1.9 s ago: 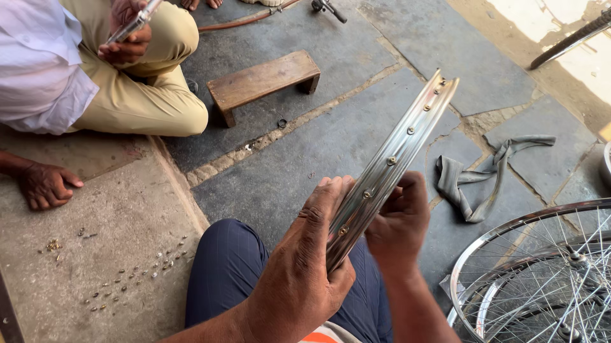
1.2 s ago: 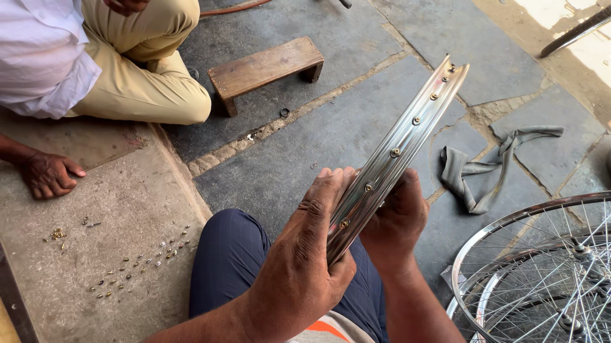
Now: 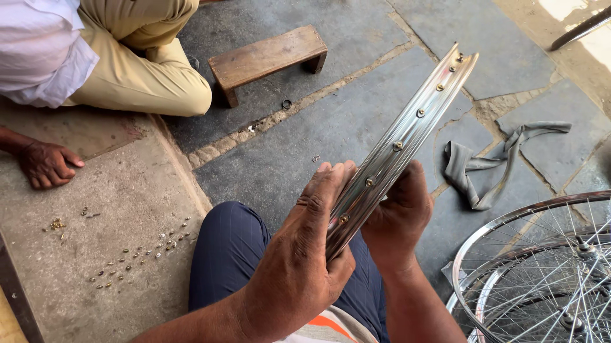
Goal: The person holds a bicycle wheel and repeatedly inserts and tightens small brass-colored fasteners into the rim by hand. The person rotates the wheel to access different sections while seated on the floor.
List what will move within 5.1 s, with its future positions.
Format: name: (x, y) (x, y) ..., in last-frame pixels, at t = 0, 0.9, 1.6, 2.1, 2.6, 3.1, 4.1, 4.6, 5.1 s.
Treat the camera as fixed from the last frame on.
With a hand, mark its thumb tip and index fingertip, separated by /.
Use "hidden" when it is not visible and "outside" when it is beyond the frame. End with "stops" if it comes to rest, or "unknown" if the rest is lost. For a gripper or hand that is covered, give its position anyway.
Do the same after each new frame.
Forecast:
silver spoked bicycle wheel: (397, 148) (386, 162) (372, 167) (387, 195) (404, 198) (389, 151) (420, 205) (366, 188) (399, 173)
left hand: (346, 240)/(330, 165) (332, 249)/(346, 191) (343, 255)/(331, 179) (411, 295)/(368, 182) (223, 275)/(211, 262) (199, 329)/(186, 307) (209, 304)/(204, 298) (334, 298)/(294, 244) (412, 266)/(387, 201)
right hand: (360, 182)/(379, 179) (354, 209)/(365, 198) (346, 178)/(367, 163) (436, 218)/(407, 187) (476, 98)/(457, 93) (439, 81)/(421, 81) (490, 121)/(470, 115) (401, 92)/(378, 79) (402, 157)/(395, 147)

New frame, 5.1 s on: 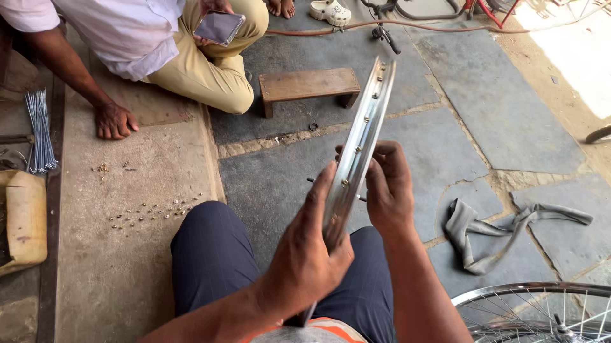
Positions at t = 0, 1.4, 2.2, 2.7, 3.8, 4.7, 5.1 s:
silver spoked bicycle wheel: (355, 157) (351, 154) (357, 147) (353, 133) (345, 136) (353, 123) (360, 123)
left hand: (345, 230)/(324, 161) (344, 228)/(331, 160) (354, 219)/(344, 149) (347, 221)/(335, 156) (343, 223)/(328, 158) (351, 206)/(352, 155) (358, 189)/(357, 139)
right hand: (369, 151)/(366, 144) (358, 163)/(363, 158) (343, 149)/(348, 134) (365, 163)/(363, 149) (337, 155)/(354, 145) (347, 164)/(357, 158) (351, 165)/(347, 154)

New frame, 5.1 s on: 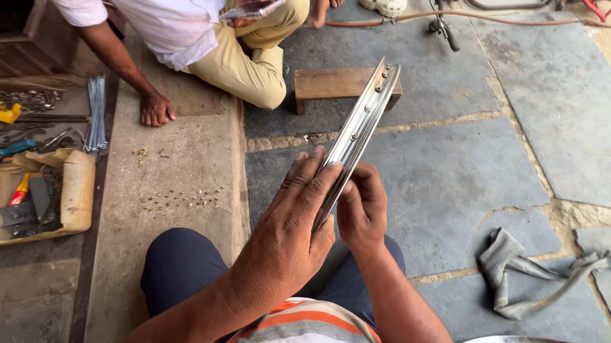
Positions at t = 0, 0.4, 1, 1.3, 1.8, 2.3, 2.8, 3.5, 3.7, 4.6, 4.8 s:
silver spoked bicycle wheel: (355, 138) (356, 140) (360, 146) (360, 144) (360, 143) (358, 140) (359, 140) (352, 142) (343, 142) (344, 150) (343, 150)
left hand: (333, 215)/(334, 161) (333, 216)/(335, 161) (333, 227)/(335, 176) (334, 228)/(338, 177) (334, 227)/(335, 177) (333, 225)/(334, 176) (333, 226)/(334, 177) (308, 240)/(314, 189) (311, 236)/(313, 181) (314, 248)/(291, 178) (313, 246)/(293, 179)
right hand: (347, 180)/(346, 167) (323, 175)/(332, 157) (341, 188)/(353, 171) (326, 187)/(341, 157) (332, 190)/(343, 163) (327, 194)/(339, 161) (346, 180)/(342, 169) (337, 184)/(330, 176) (337, 187)/(338, 173) (332, 206)/(328, 167) (341, 185)/(333, 168)

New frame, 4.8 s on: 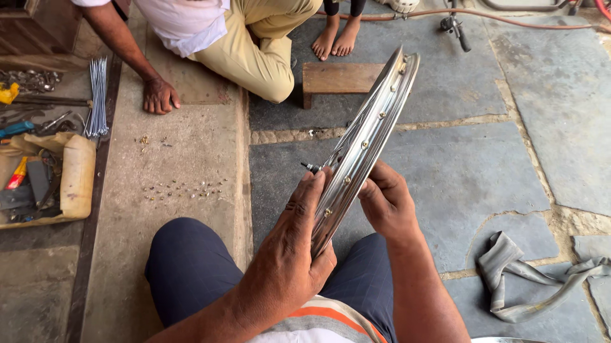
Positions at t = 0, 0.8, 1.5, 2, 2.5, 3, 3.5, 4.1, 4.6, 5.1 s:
silver spoked bicycle wheel: (363, 148) (350, 137) (353, 139) (354, 135) (353, 139) (356, 142) (356, 143) (357, 144) (361, 146) (363, 146)
left hand: (330, 243)/(315, 174) (317, 218)/(328, 159) (325, 215)/(325, 167) (323, 219)/(323, 172) (322, 220)/(325, 173) (324, 224)/(328, 176) (326, 230)/(306, 160) (327, 227)/(305, 160) (329, 229)/(308, 160) (331, 231)/(313, 161)
right hand: (357, 183)/(348, 165) (347, 176)/(350, 167) (314, 169)/(323, 152) (311, 172)/(321, 158) (318, 169)/(332, 152) (334, 181)/(350, 169) (330, 172)/(343, 151) (322, 169)/(333, 157) (332, 166)/(345, 154) (340, 173)/(358, 167)

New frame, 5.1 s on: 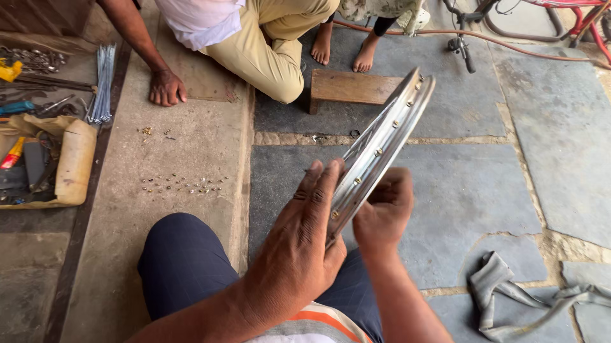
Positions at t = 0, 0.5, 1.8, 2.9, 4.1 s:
silver spoked bicycle wheel: (376, 152) (381, 150) (366, 151) (392, 154) (394, 149)
left hand: (339, 234)/(330, 162) (340, 238)/(330, 164) (319, 241)/(332, 189) (350, 240)/(364, 182) (356, 229)/(352, 158)
right hand: (349, 178)/(367, 173) (357, 198)/(354, 165) (345, 184)/(338, 179) (373, 206)/(388, 190) (375, 201)/(390, 187)

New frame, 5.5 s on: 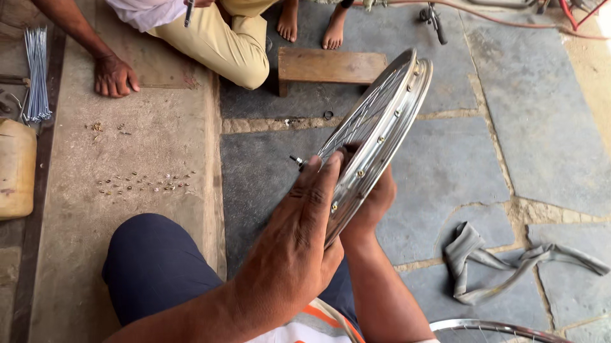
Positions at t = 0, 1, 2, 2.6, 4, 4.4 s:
silver spoked bicycle wheel: (370, 143) (363, 152) (351, 155) (359, 149) (360, 156) (367, 157)
left hand: (335, 235)/(327, 162) (317, 247)/(336, 197) (320, 242)/(328, 188) (321, 240)/(333, 185) (325, 248)/(315, 173) (324, 251)/(313, 178)
right hand: (348, 171)/(353, 156) (378, 150)/(384, 143) (306, 188)/(310, 170) (310, 198)/(317, 163) (326, 182)/(346, 158) (342, 206)/(331, 175)

